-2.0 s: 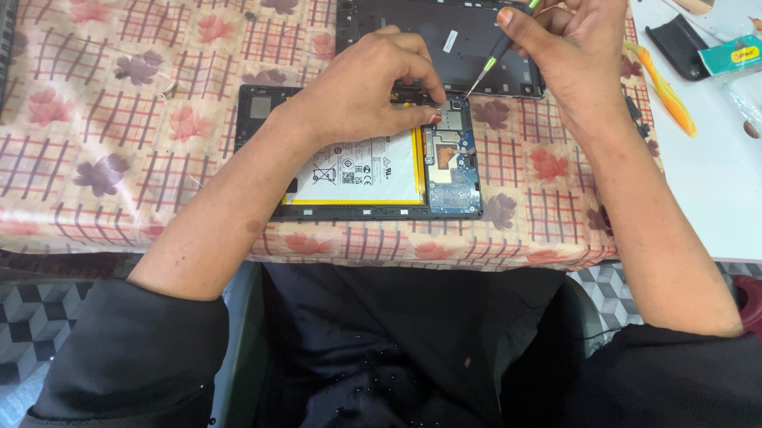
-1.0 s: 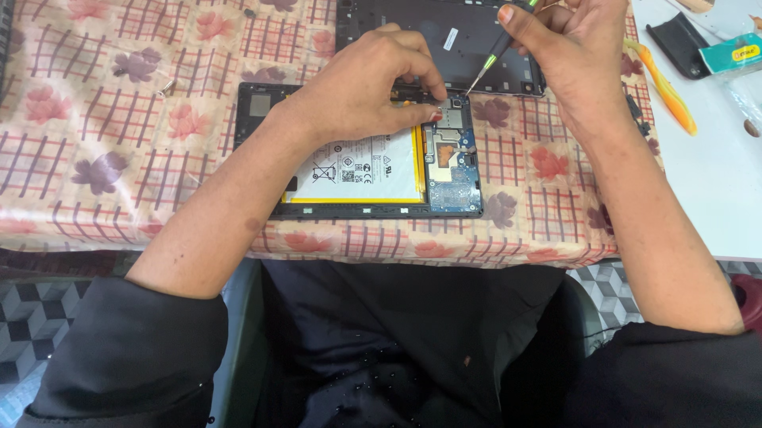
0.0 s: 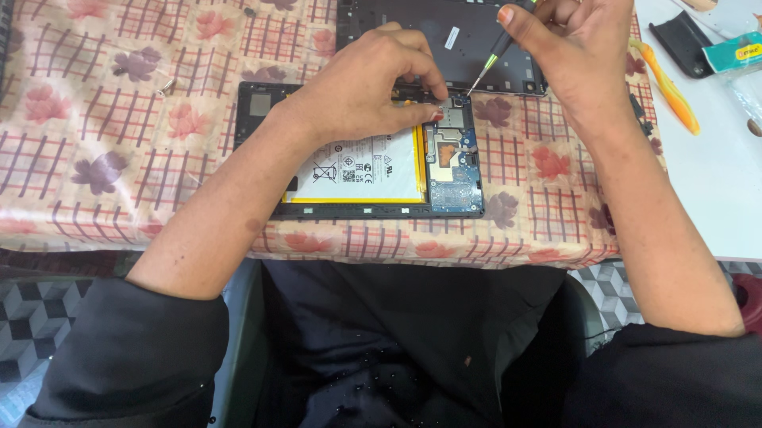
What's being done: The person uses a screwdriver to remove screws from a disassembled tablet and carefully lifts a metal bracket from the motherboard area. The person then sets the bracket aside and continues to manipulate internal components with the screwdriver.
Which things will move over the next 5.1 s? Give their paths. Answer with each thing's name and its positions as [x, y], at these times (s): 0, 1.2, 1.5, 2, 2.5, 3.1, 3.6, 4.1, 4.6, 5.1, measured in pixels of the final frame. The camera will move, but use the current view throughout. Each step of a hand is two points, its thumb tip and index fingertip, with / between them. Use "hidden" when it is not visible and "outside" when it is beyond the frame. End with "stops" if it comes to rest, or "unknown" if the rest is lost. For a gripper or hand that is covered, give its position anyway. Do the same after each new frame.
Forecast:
right hand: [504, 12]/[538, 5] [516, 17]/outside [523, 22]/outside [517, 16]/outside [497, 16]/outside [501, 16]/outside [514, 14]/outside [514, 16]/outside [510, 14]/outside [509, 15]/outside

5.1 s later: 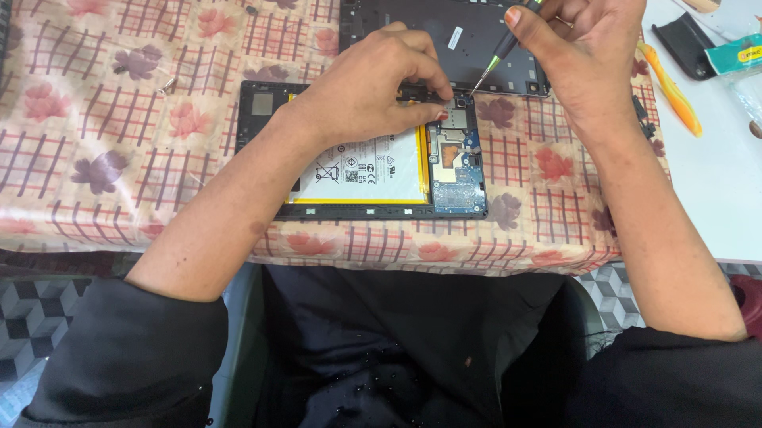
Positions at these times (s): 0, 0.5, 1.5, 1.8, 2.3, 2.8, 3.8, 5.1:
green and black screwdriver: [507, 43] [506, 45] [503, 37] [502, 46] [505, 39] [503, 44] [514, 42] [499, 64]
opened tablet with exposed battery: [362, 151] [362, 152] [360, 151] [360, 151] [360, 150] [363, 150] [361, 150] [348, 160]
left hand: [441, 114]/[443, 97] [441, 115]/[442, 98] [439, 116]/[440, 97] [439, 118]/[441, 98] [440, 115]/[441, 96] [441, 116]/[443, 99] [441, 115]/[443, 98] [499, 230]/[470, 157]
right hand: [514, 15]/outside [510, 16]/outside [486, 34]/[509, 23] [490, 9]/[506, 10] [502, 10]/outside [494, 41]/[503, 25] [486, 22]/outside [474, 82]/[472, 34]

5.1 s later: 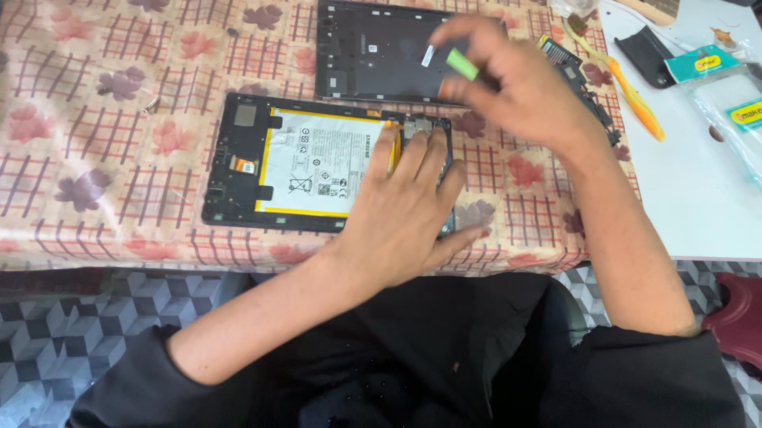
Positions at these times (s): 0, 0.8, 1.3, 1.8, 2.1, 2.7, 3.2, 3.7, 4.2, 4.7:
green and black screwdriver: [474, 74] [476, 85] [474, 87] [473, 86] [614, 11] [574, 66] [538, 60] [507, 78] [503, 81] [513, 74]
opened tablet with exposed battery: [332, 166] [302, 203] [314, 211] [345, 193] [359, 173] [367, 163] [366, 166] [370, 162] stops
small blue circuit board: hidden hidden hidden hidden [547, 92] [531, 107] [516, 122] [479, 139] [474, 142] [473, 145]
left hand: [479, 231]/[450, 162] [304, 362]/[328, 319] [197, 256]/[222, 244] [292, 262]/[262, 211] [320, 247]/[293, 199] [398, 187]/[374, 153] [459, 113]/[464, 106] [453, 113]/[453, 106] [468, 119]/[457, 107] [457, 122]/[462, 107]
right hand: [451, 90]/[447, 46] [449, 98]/[449, 37] [445, 102]/[441, 42] [447, 99]/[442, 47] [567, 32]/[575, 32] [549, 99]/[550, 81] [511, 93]/[502, 64] [482, 113]/[471, 96] [480, 111]/[470, 89] [477, 111]/[475, 97]

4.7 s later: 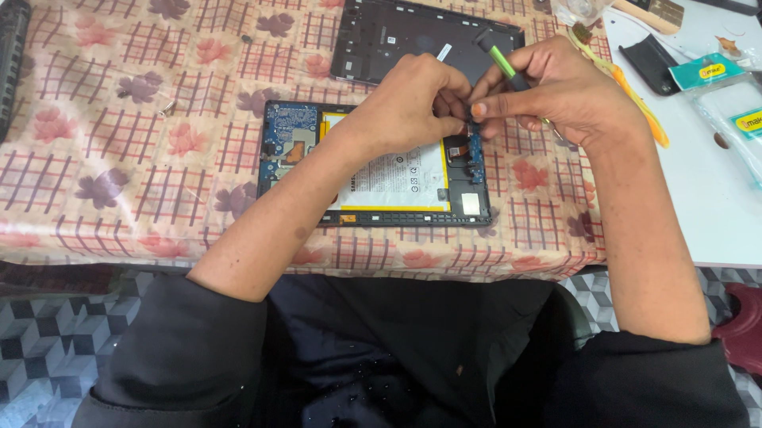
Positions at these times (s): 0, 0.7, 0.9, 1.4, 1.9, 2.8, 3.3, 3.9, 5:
small blue circuit board: [475, 147] [472, 145] [474, 145] [474, 146] [475, 145] [475, 151] [475, 151] [478, 135] [466, 91]
left hand: [459, 126]/[464, 111] [470, 177]/[464, 121] [469, 184]/[462, 125] [472, 187]/[465, 127] [473, 185]/[471, 125] [471, 189]/[468, 129] [467, 190]/[468, 131] [483, 158]/[483, 129] [480, 69]/[468, 41]
right hand: [478, 115]/[476, 101] [489, 89]/[484, 75] [489, 88]/[483, 75] [485, 90]/[477, 77] [487, 91]/[476, 76] [490, 85]/[484, 75] [488, 85]/[483, 75] [490, 85]/[484, 74] [467, 109]/[475, 84]

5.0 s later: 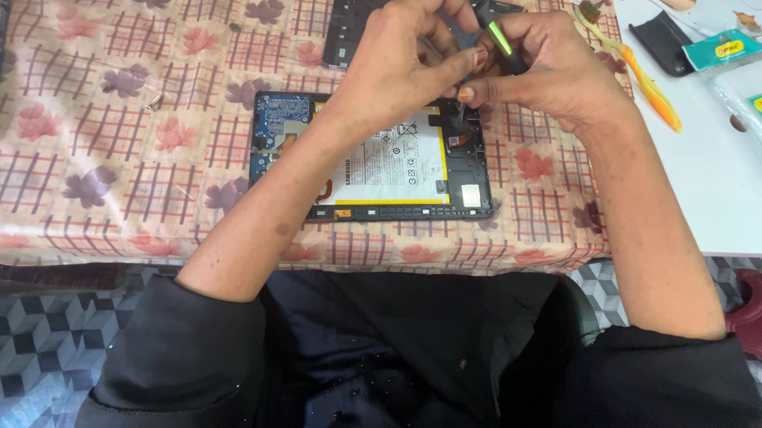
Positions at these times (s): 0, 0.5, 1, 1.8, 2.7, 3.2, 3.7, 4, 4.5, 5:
green and black screwdriver: [511, 55] [532, 49] [516, 82] [522, 62] [519, 62] [506, 54] [491, 56] [484, 69] [495, 70] hidden
small blue circuit board: [464, 78] [485, 94] [476, 138] [473, 136] [473, 138] [474, 137] [473, 138] [472, 139] [475, 136] [479, 133]
left hand: [479, 53]/[465, 24] [451, 63]/[469, 43] [451, 101]/[463, 95] [471, 170]/[502, 72] [471, 180]/[507, 51] [470, 169]/[514, 54] [459, 160]/[518, 63] [459, 158]/[519, 62] [464, 152]/[517, 67] [477, 153]/[529, 55]
right hand: [466, 97]/[474, 70] [496, 96]/[491, 44] [493, 133]/[474, 95] [499, 94]/[485, 66] [502, 90]/[491, 65] [499, 85]/[491, 65] [503, 92]/[487, 68] [507, 99]/[485, 72] [504, 93]/[487, 70] [505, 93]/[489, 69]

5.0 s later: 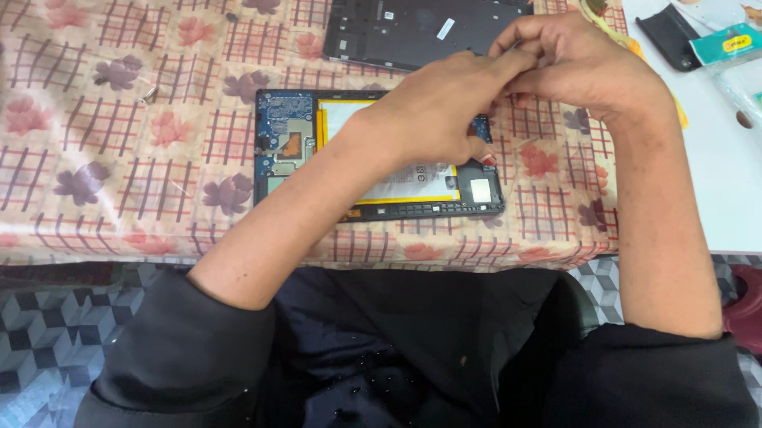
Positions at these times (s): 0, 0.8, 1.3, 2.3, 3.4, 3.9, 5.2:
green and black screwdriver: hidden hidden [567, 124] [525, 171] [543, 84] [509, 89] [506, 97]
left hand: [479, 149]/[534, 48] [477, 141]/[531, 55] [480, 152]/[487, 129] [470, 160]/[490, 138] [462, 127]/[483, 70] [462, 134]/[462, 117] [454, 140]/[457, 136]
right hand: [508, 88]/[492, 63] [507, 82]/[497, 58] [537, 135]/[510, 119] [528, 176]/[519, 163] [518, 99]/[501, 93] [494, 96]/[482, 81] [490, 111]/[476, 82]

